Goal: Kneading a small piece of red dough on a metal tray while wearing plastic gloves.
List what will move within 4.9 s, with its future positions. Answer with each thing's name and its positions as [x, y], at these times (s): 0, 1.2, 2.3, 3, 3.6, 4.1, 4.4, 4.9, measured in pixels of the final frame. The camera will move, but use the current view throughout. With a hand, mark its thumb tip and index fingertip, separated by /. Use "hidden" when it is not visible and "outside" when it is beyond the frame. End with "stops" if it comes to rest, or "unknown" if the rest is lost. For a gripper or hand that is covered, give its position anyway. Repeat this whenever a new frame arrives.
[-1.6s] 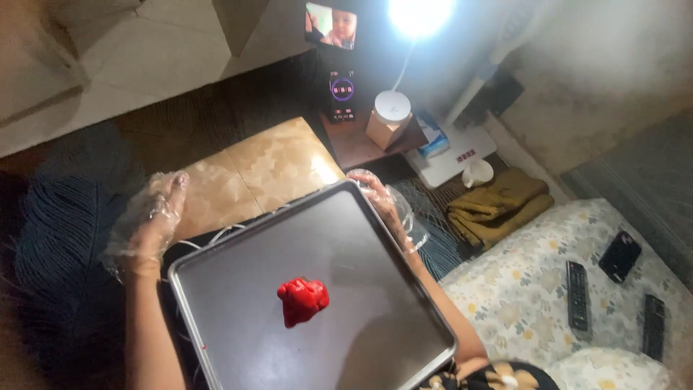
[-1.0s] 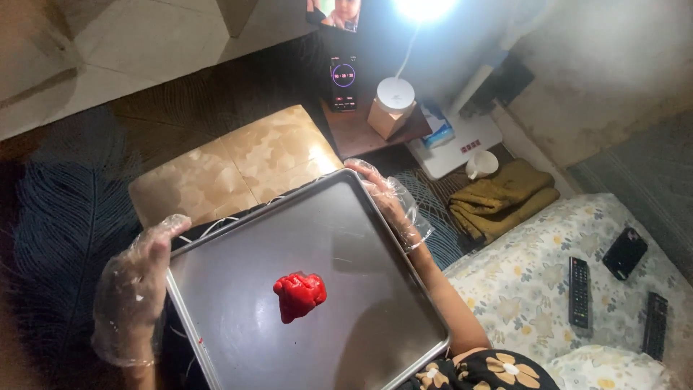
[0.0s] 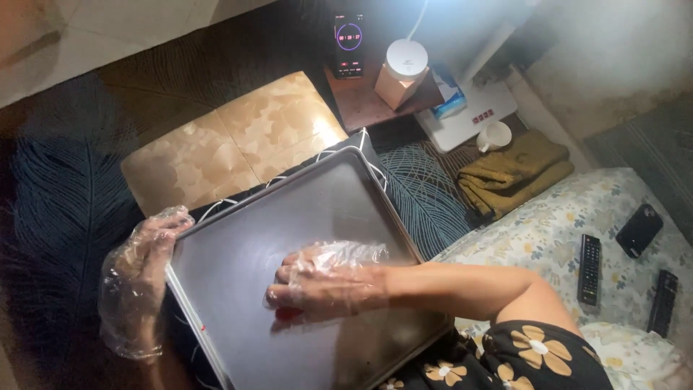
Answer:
red dough: [290, 310] [272, 284] hidden hidden [289, 310] hidden hidden hidden
right hand: [274, 322]/[273, 299] [271, 340]/[248, 309] [278, 335]/[253, 327] [280, 347]/[272, 319] [271, 325]/[271, 304] [302, 320]/[264, 331] [267, 322]/[244, 320] [290, 321]/[293, 312]

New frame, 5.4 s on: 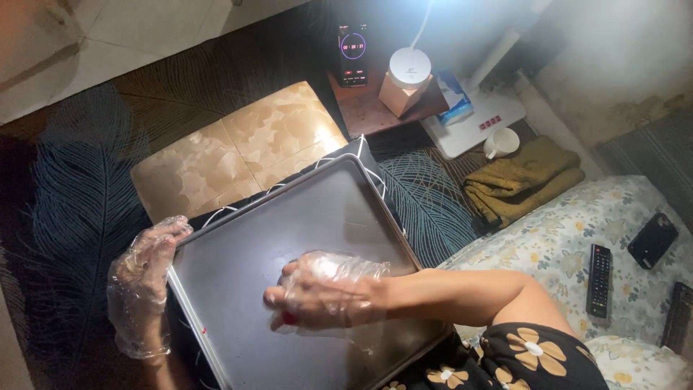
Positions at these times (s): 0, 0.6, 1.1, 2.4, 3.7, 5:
right hand: [274, 318]/[276, 305] [293, 290]/[286, 290] [284, 351]/[267, 298] [297, 310]/[283, 304] [294, 310]/[282, 302] [288, 303]/[285, 301]

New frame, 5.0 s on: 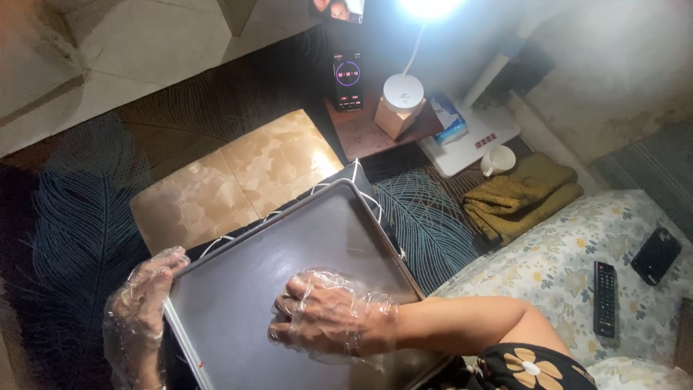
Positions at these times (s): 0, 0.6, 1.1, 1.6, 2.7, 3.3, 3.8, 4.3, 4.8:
right hand: [285, 333]/[282, 330] [282, 332]/[287, 329] [282, 335]/[281, 326] [282, 331]/[286, 328] [297, 326]/[282, 316] [273, 349]/[261, 332] [287, 384]/[290, 347] [271, 379]/[286, 353] outside/[252, 344]

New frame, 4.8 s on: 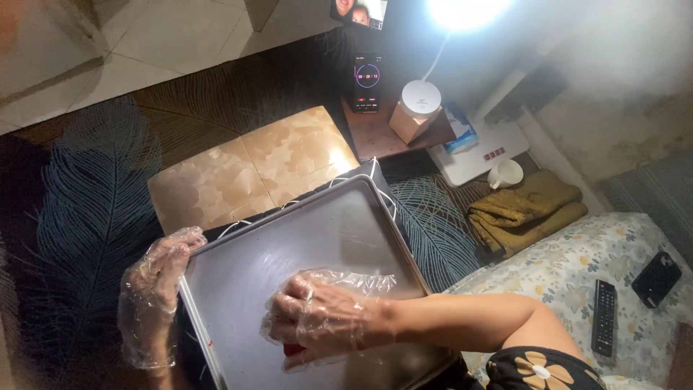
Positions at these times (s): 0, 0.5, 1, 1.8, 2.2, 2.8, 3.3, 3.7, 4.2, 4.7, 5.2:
red dough: [295, 346] hidden hidden hidden hidden [288, 327] [281, 327] [275, 327] [286, 337] [298, 348] hidden
right hand: [283, 373]/[264, 327] [280, 328]/[275, 342] [285, 360]/[281, 345] [281, 362]/[286, 338] [295, 358]/[295, 322] [285, 385]/[276, 340] [274, 336]/[281, 319] [282, 358]/[244, 340] [278, 355]/[269, 329] [286, 373]/[286, 356] [293, 359]/[285, 349]

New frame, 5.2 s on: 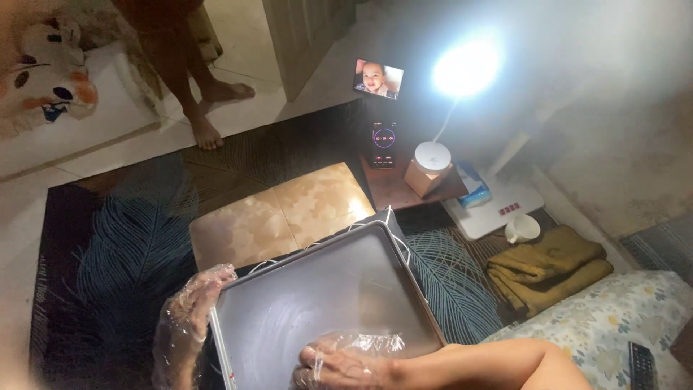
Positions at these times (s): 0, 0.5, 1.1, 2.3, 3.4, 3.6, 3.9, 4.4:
right hand: outside outside [329, 344]/[313, 348] [312, 381]/[301, 369] [318, 378]/[316, 364] [313, 370]/[317, 366] stops

